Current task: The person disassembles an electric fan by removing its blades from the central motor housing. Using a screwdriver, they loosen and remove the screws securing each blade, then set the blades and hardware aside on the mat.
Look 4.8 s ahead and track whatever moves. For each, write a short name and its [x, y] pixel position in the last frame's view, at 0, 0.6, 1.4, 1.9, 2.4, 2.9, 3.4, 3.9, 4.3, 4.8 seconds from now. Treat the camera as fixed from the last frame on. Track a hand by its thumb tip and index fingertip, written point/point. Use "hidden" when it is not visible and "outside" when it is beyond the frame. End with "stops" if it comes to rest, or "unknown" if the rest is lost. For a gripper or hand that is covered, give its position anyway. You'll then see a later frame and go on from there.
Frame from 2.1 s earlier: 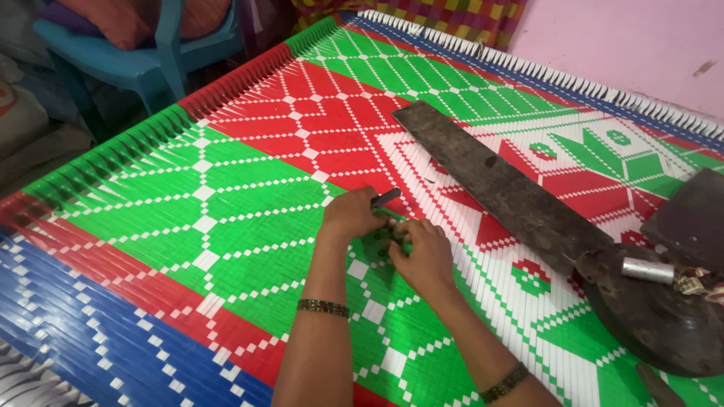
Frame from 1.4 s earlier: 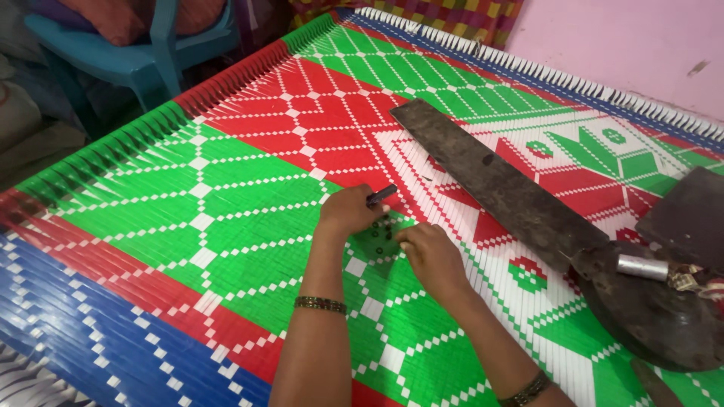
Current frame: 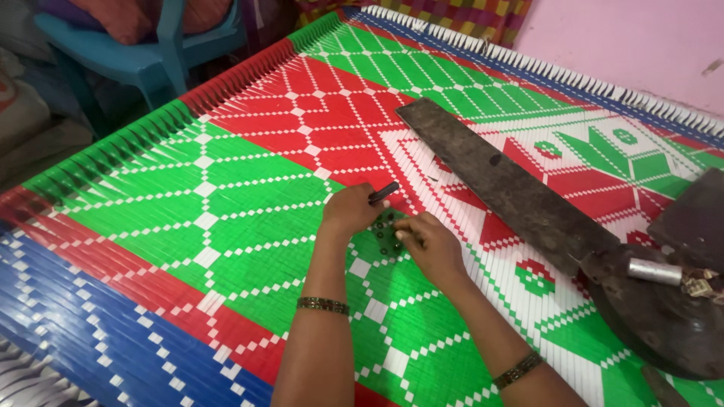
black-handled screwdriver: [381, 193] [380, 194] [379, 193] [381, 191] [451, 176] [604, 192] [497, 242] [606, 285] [721, 331] outside
dusty dark fan blade: [501, 183] [501, 183] [501, 183] [501, 183] [501, 183] [501, 183] [498, 186] [530, 158] outside outside
left hand: [386, 204]/[370, 202] [385, 203]/[368, 204] [385, 202]/[369, 203] [385, 198]/[369, 201] [445, 190]/[441, 178] [618, 204]/[602, 192] [535, 251]/[504, 239] [573, 239]/[544, 208] outside outside
right hand: [398, 236]/[397, 226] [405, 263]/[388, 252] [399, 245]/[399, 230] [401, 246]/[395, 228] [495, 196]/[497, 184] [715, 207]/[693, 205] [586, 241]/[584, 229] [620, 213]/[610, 203] outside outside

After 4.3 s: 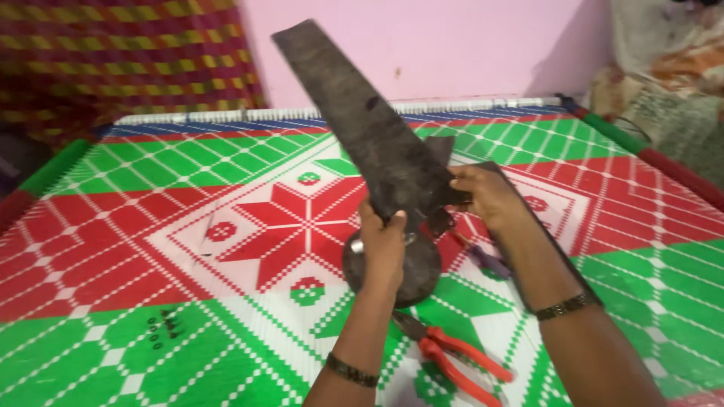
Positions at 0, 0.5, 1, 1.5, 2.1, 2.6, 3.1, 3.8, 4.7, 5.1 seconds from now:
black-handled screwdriver: [424, 246] [517, 232] [524, 267] [525, 270] [539, 248] [499, 211] [443, 213] [419, 200] [365, 209] [382, 174]
dusty dark fan blade: [368, 127] [532, 175] [536, 223] [531, 230] stops
left hand: [404, 216]/[385, 193] [540, 248]/[520, 221] [543, 282]/[526, 263] [544, 290]/[517, 268] [543, 255]/[532, 240] [481, 229]/[468, 209] [398, 231]/[401, 213] [401, 231]/[398, 218] [403, 237]/[394, 218] [374, 230]/[371, 216]
right hand: [454, 183]/[444, 173] [599, 242]/[592, 233] [599, 283]/[591, 273] [596, 286]/[591, 277] [574, 247]/[565, 242] [507, 203]/[502, 204] [433, 222]/[434, 214] [411, 210]/[408, 203] [360, 224]/[348, 216] [367, 178]/[367, 177]

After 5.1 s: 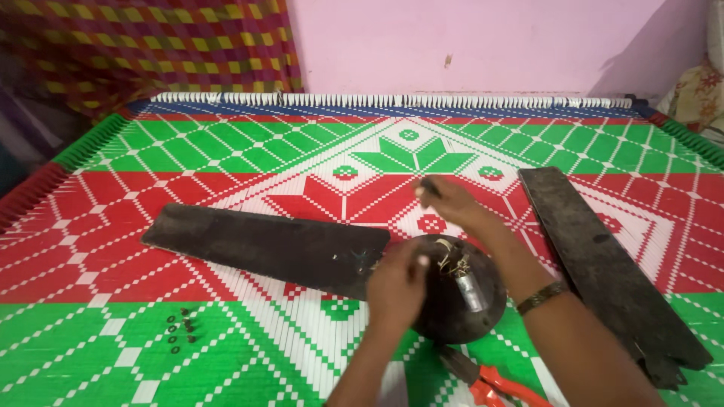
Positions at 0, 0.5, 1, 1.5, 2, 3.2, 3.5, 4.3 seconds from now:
black-handled screwdriver: [431, 189] [401, 216] [407, 221] [411, 220] [405, 233] [397, 232] [401, 222] [396, 225]
left hand: [421, 258]/[418, 240] [362, 262]/[353, 237] [367, 267]/[361, 248] [367, 268]/[362, 247] [369, 268]/[362, 248] [385, 293]/[360, 248] [388, 293]/[360, 248] [384, 298]/[362, 249]
right hand: [414, 193]/[413, 190] [389, 221]/[391, 197] [394, 225]/[407, 209] [398, 219]/[415, 208] [398, 237]/[404, 229] [395, 177]/[391, 196] [403, 178]/[393, 185] [376, 188]/[396, 197]

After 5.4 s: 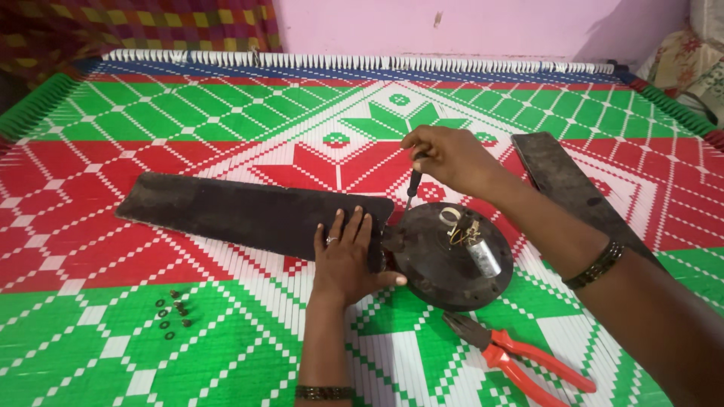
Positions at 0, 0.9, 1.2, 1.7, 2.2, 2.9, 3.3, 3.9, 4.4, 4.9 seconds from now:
black-handled screwdriver: [415, 179] [416, 185] [415, 182] [412, 182] [412, 181] [410, 182] [412, 180] [415, 182] [416, 184] [398, 175]
left hand: [402, 286]/[363, 215] [418, 202]/[408, 187] [417, 199]/[407, 181] [414, 199]/[404, 188] [418, 200]/[403, 187] [416, 199]/[402, 188] [415, 197]/[404, 188] [416, 200]/[406, 195] [417, 204]/[406, 198] [403, 198]/[395, 196]
right hand: [416, 165]/[408, 147] [424, 164]/[424, 163] [424, 166]/[415, 155] [417, 171]/[411, 160] [415, 170]/[406, 155] [418, 169]/[411, 155] [414, 170]/[410, 156] [420, 172]/[417, 157] [419, 173]/[420, 153] [421, 200]/[413, 198]

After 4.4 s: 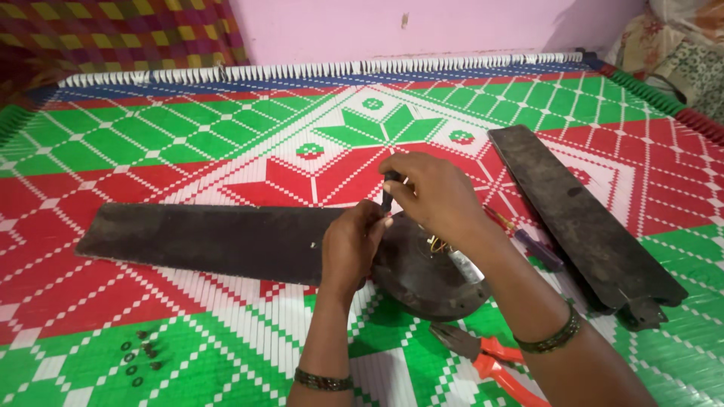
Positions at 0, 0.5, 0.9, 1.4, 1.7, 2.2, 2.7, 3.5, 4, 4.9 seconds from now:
black-handled screwdriver: [387, 199] [370, 189] [335, 188] [321, 184] [358, 209] [370, 325] [366, 315] [366, 315] [366, 315] [353, 330]
small dark screw: hidden [379, 218] [372, 236] [370, 232] [374, 230] [376, 246] [315, 310] [158, 378] [129, 394] hidden
small black washer: hidden hidden hidden hidden hidden [374, 235] [322, 283] [142, 388] [136, 390] hidden
left hand: [390, 220]/[379, 214] [376, 214]/[368, 212] [345, 214]/[338, 208] [327, 211]/[323, 207] [340, 241]/[336, 231] [346, 324]/[346, 325] [295, 312]/[305, 311] [127, 399]/[126, 403] [132, 400]/outside [137, 402]/[121, 392]
right hand: [387, 189]/[386, 167] [396, 214]/[387, 212] [379, 244]/[382, 238] [382, 231]/[379, 231] [385, 237]/[380, 232] [375, 235]/[373, 233] [318, 292]/[320, 287] [180, 365]/[179, 351] [162, 373]/[167, 351] [366, 330]/[360, 326]

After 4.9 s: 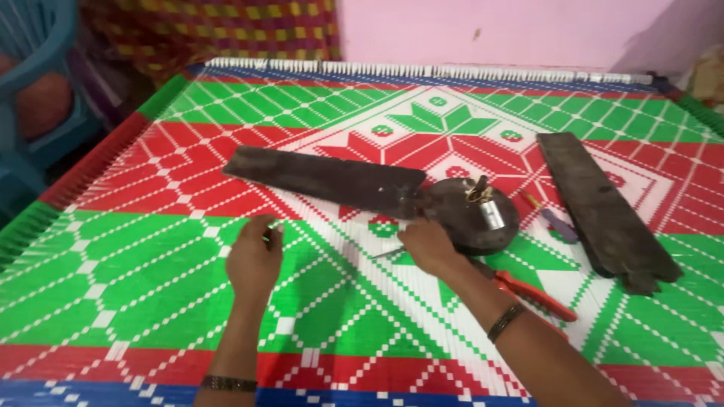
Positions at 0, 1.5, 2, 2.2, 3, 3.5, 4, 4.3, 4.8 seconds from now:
black-handled screwdriver: [400, 249] [446, 159] [443, 159] [442, 159] [439, 167] [438, 173] [441, 165] [442, 174] [441, 171]
left hand: [279, 228]/[270, 221] [438, 173]/[437, 161] [434, 174]/[435, 161] [436, 173]/[434, 161] [423, 223]/[410, 178] [409, 217]/[409, 177] [416, 215]/[410, 175] [408, 218]/[409, 178] [408, 216]/[410, 178]
right hand: [411, 245]/[407, 243] [444, 159]/[443, 141] [441, 159]/[438, 140] [441, 159]/[438, 140] [442, 147]/[435, 149] [445, 129]/[447, 160] [443, 124]/[440, 149] [431, 148]/[456, 159] [436, 164]/[444, 153]

